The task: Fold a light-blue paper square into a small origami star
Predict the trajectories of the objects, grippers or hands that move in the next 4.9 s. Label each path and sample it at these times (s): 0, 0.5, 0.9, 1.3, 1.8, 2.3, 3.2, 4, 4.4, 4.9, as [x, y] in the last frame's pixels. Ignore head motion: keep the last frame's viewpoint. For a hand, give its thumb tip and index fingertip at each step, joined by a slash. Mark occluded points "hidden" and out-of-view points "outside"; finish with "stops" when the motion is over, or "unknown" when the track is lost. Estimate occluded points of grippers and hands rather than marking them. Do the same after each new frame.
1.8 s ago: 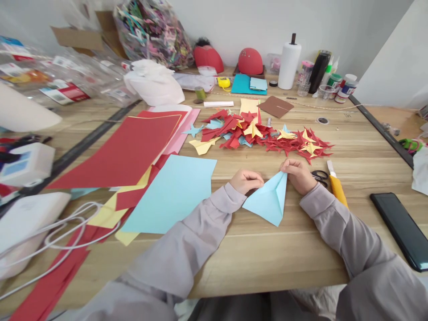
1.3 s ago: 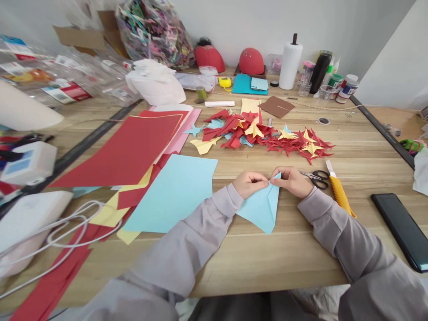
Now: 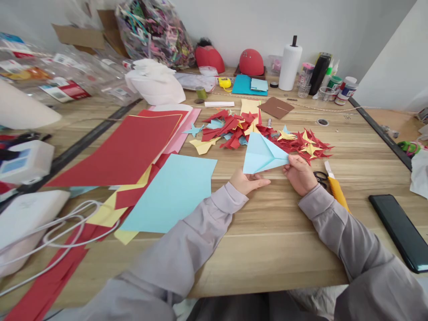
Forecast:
folded light-blue paper: [263, 155] [245, 157] [245, 157] [232, 151] [243, 152] [244, 151] [242, 157] [238, 161] [254, 161] [255, 156]
left hand: [272, 184]/[267, 175] [271, 174]/[260, 181] [269, 171]/[259, 180] [262, 162]/[255, 169] [268, 173]/[262, 174] [269, 177]/[261, 175] [266, 173]/[267, 178] [265, 176]/[263, 179] [253, 169]/[253, 171] [223, 154]/[227, 156]
right hand: [288, 157]/[290, 161] [266, 178]/[270, 181] [267, 180]/[269, 188] [268, 182]/[268, 189] [265, 176]/[268, 181] [265, 177]/[269, 182] [268, 174]/[272, 179] [270, 177]/[270, 181] [274, 175]/[272, 179] [279, 172]/[277, 178]

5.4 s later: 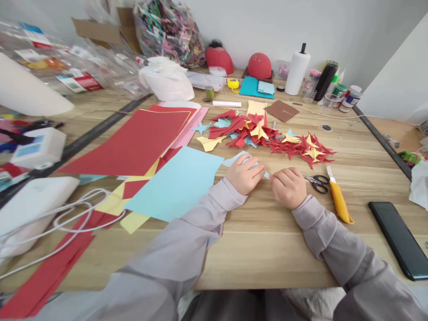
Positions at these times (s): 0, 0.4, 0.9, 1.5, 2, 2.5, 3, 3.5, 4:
folded light-blue paper: [241, 159] [240, 155] [260, 162] [270, 162] [266, 164] [266, 171] [267, 168] stops
left hand: [262, 171]/[265, 173] [259, 171]/[265, 172] [258, 166]/[262, 164] [261, 170]/[262, 173] [257, 171]/[261, 176] [254, 176]/[256, 178] [255, 179]/[257, 179] [259, 173]/[256, 176] [259, 172]/[256, 177]

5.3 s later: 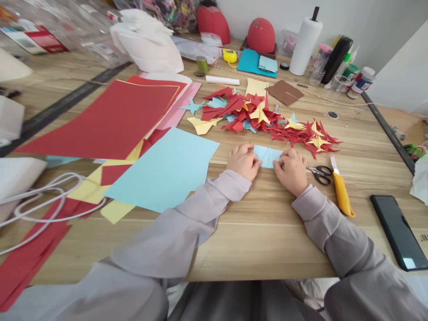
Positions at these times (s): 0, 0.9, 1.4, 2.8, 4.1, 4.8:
left hand: [259, 162]/[256, 166] [259, 163]/[256, 167] [259, 163]/[257, 167] [261, 166]/[272, 157] stops
right hand: [275, 162]/[278, 169] [275, 163]/[278, 167] [275, 163]/[278, 169] [275, 163]/[277, 165] [270, 171]/[266, 169] [282, 171]/[271, 168]

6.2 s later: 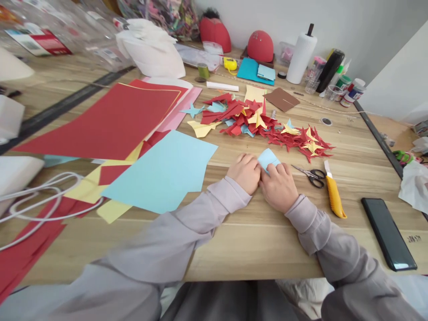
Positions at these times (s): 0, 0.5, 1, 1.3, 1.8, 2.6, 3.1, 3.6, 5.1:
left hand: [260, 171]/[260, 170] [260, 172]/[259, 174] [257, 178]/[260, 171] [256, 171]/[260, 168] [258, 173]/[260, 171] [263, 187]/[261, 186] [248, 168]/[253, 166] [257, 166]/[260, 166] [257, 168]/[262, 169]
right hand: [258, 181]/[259, 171] [262, 179]/[258, 170] [266, 172]/[264, 167] [263, 176]/[263, 171] [262, 177]/[260, 168] [262, 169]/[259, 160] [258, 178]/[264, 164] [271, 170]/[264, 168] [268, 171]/[263, 167]

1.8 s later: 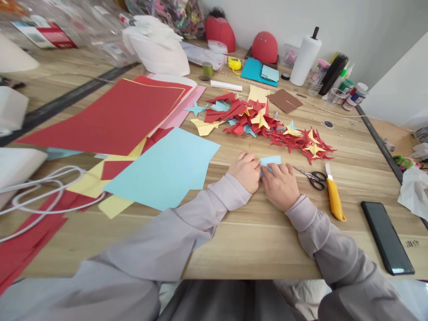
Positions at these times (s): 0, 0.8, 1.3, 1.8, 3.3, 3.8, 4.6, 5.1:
left hand: [259, 173]/[261, 171] [263, 188]/[262, 186] [249, 168]/[254, 166] [259, 166]/[262, 166] [259, 168]/[264, 169] [258, 168]/[263, 170] [250, 159]/[254, 161] [261, 170]/[266, 169]
right hand: [263, 178]/[262, 168] [263, 169]/[260, 160] [259, 178]/[266, 164] [273, 171]/[266, 169] [270, 171]/[265, 167] [270, 169]/[278, 156] [275, 166]/[282, 148] [266, 172]/[270, 160]

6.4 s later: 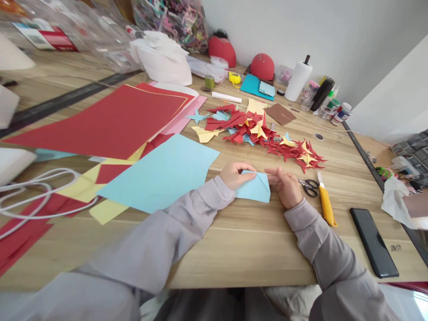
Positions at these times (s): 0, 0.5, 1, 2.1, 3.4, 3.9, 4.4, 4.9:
folded light-blue paper: [255, 187] [255, 192] [257, 186] [261, 180] [265, 180] [270, 175] [269, 171] [266, 173]
left hand: [258, 175]/[257, 176] [262, 179]/[261, 181] [262, 173]/[257, 178] [262, 170]/[258, 170] [259, 169]/[256, 167] [266, 180]/[263, 171] [267, 172]/[259, 174] [264, 168]/[259, 170]
right hand: [277, 167]/[265, 172] [263, 178]/[265, 182] [263, 179]/[266, 182] [272, 172]/[273, 177] [269, 177]/[269, 172] [272, 175]/[272, 174] [266, 177]/[265, 178] [264, 179]/[263, 181]

